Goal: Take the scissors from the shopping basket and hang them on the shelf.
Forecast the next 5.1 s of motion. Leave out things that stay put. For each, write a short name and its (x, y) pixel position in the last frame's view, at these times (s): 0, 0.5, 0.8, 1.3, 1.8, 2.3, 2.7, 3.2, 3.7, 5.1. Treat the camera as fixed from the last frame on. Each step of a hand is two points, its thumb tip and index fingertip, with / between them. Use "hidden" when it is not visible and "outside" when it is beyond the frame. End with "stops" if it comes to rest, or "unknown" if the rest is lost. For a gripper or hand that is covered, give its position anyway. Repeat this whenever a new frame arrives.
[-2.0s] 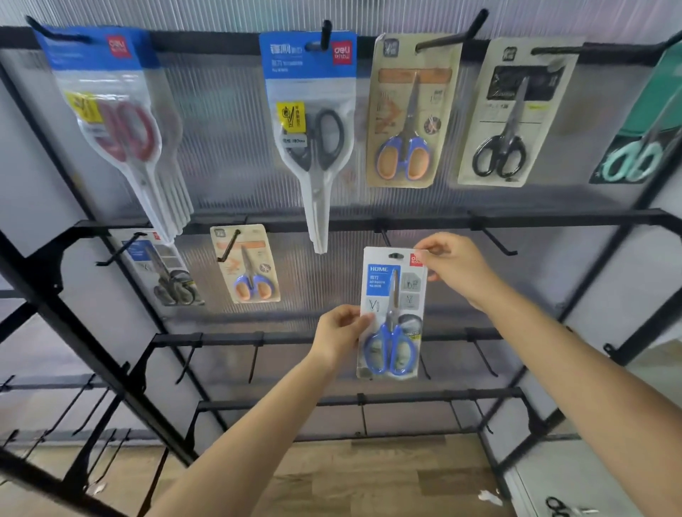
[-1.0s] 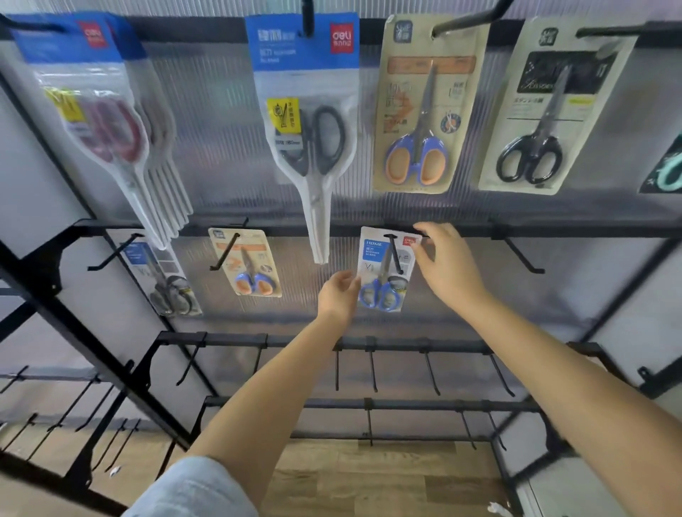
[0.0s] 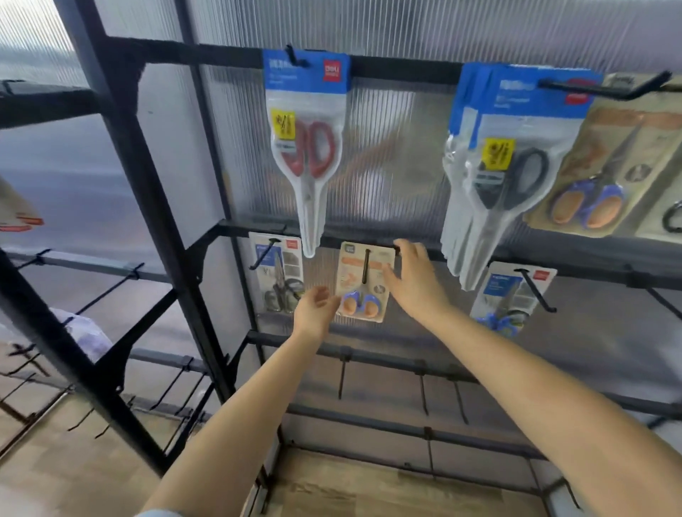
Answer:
blue-orange scissors on tan card: (364, 282) (364, 285) (367, 309) (374, 338) (619, 311) outside outside (680, 168) (648, 161) (653, 221)
left hand: (339, 295)/(325, 287) (349, 289)/(338, 282) (353, 304)/(346, 308) (352, 334)/(344, 343) (572, 292)/(550, 302) outside outside (625, 167)/(604, 187) (599, 162)/(565, 171) outside
right hand: (384, 261)/(392, 239) (385, 255)/(386, 258) (385, 266)/(385, 269) (406, 275)/(402, 277) outside outside outside outside outside unknown

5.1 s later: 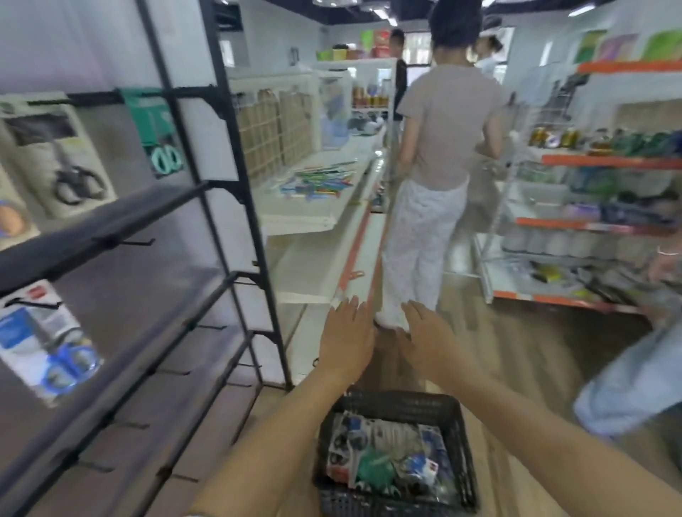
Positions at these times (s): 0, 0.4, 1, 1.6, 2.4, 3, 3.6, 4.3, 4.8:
black scissors in blue-white pouch: hidden (360, 442) (360, 442) (360, 442) (358, 436) (354, 433) (351, 345) (204, 439) (125, 405)
blue scissors on white card: (435, 448) (435, 448) (435, 448) (435, 448) (429, 444) (433, 446) (399, 348) (291, 361) (236, 321)
left hand: (371, 319)/(362, 288) (404, 328)/(396, 306) (395, 387)/(387, 367) (368, 458)/(364, 449) (363, 449)/(346, 443) (353, 440)/(347, 436) (353, 339)/(347, 346) (199, 437)/(198, 450) (115, 400)/(109, 414)
right hand: (399, 326)/(402, 302) (429, 350)/(437, 331) (435, 388)/(438, 375) (422, 474)/(427, 462) (425, 445)/(438, 441) (437, 439)/(436, 441) (402, 334)/(398, 339) (264, 335)/(262, 351) (211, 290)/(208, 306)

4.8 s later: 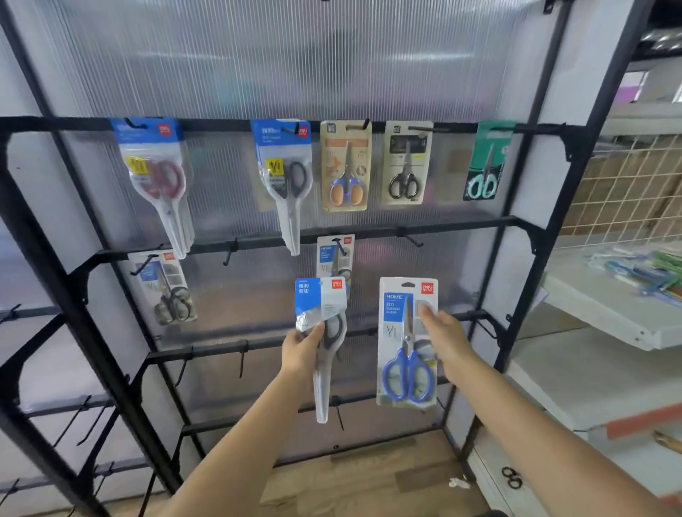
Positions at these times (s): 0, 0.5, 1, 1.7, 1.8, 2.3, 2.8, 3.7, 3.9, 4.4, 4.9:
black scissors in blue-white pouch: (322, 333) (307, 341) (295, 319) (293, 314) (294, 314) (288, 313) (292, 318) (305, 214) (304, 186) (302, 182) (288, 178)
blue scissors on white card: (408, 342) (377, 348) (351, 306) (352, 293) (354, 293) (345, 277) (338, 270) stops
left hand: (321, 325)/(316, 330) (309, 334)/(303, 337) (295, 312)/(289, 317) (293, 309)/(284, 313) (294, 309)/(285, 314) (286, 309)/(281, 313) (290, 317)/(285, 320) (297, 232)/(299, 231) (296, 207)/(296, 206) (294, 199)/(294, 201) (280, 194)/(277, 198)
right hand: (420, 305)/(410, 316) (386, 314)/(379, 324) (356, 273)/(351, 286) (356, 267)/(354, 277) (358, 266)/(355, 276) (348, 251)/(348, 263) (364, 250)/(368, 245) (305, 163)/(303, 162) (305, 125)/(301, 125) (309, 113)/(303, 116) (306, 127)/(300, 127)

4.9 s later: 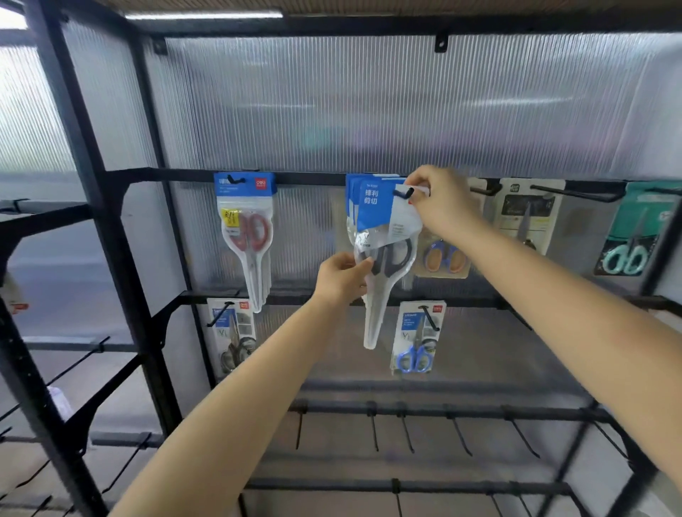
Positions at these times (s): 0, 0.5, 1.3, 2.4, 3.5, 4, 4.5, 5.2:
black scissors in blue-white pouch: (386, 245) (380, 235) stops
left hand: (373, 260)/(370, 265) (373, 249)/(372, 258) (386, 267)/(378, 261) unknown
right hand: (413, 188)/(404, 186) (400, 192)/(395, 178) (457, 273)/(482, 239) unknown

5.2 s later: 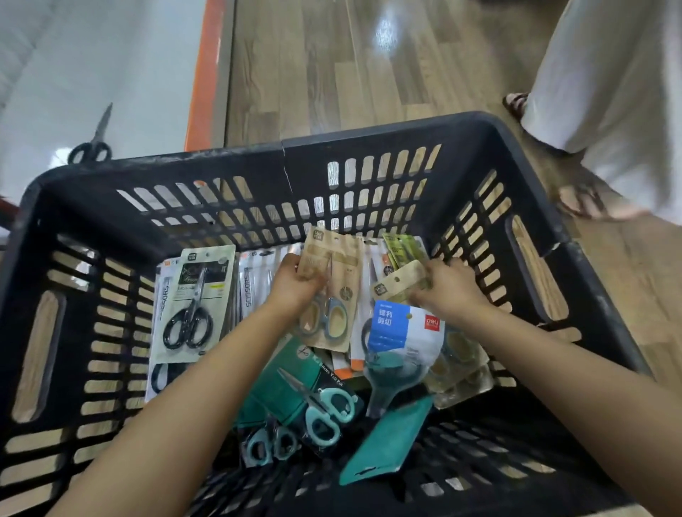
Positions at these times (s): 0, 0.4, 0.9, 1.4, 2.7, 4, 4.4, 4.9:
light blue scissors on beige card: (328, 290) (331, 287) (316, 263) hidden hidden hidden hidden hidden
light blue scissors on beige card: (407, 290) (400, 293) (417, 267) (496, 56) hidden hidden hidden hidden
left hand: (323, 268)/(314, 258) (330, 267)/(321, 258) (314, 244)/(310, 241) (257, 125)/(258, 139) unknown
right hand: (408, 290)/(423, 264) (398, 288)/(405, 280) (426, 219)/(425, 232) outside unknown

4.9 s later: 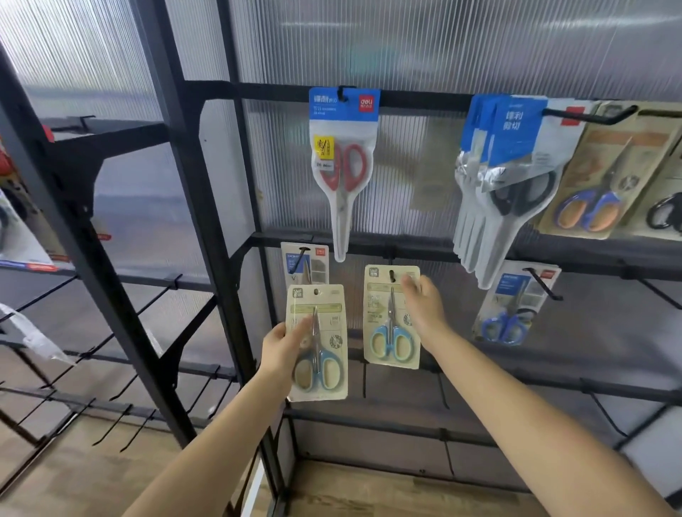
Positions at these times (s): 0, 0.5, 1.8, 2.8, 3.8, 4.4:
light blue scissors on beige card: (317, 342) (323, 341) (394, 332) (387, 295) (386, 298) hidden
light blue scissors on beige card: (392, 317) (391, 294) (390, 264) hidden hidden hidden
left hand: (311, 315)/(309, 323) (319, 315)/(316, 324) (376, 344)/(371, 350) (371, 306)/(367, 309) (495, 394)/(486, 365) outside
right hand: (405, 274)/(402, 283) (400, 257)/(397, 266) (403, 275)/(404, 278) (405, 266)/(397, 254) (566, 429)/(580, 394) outside

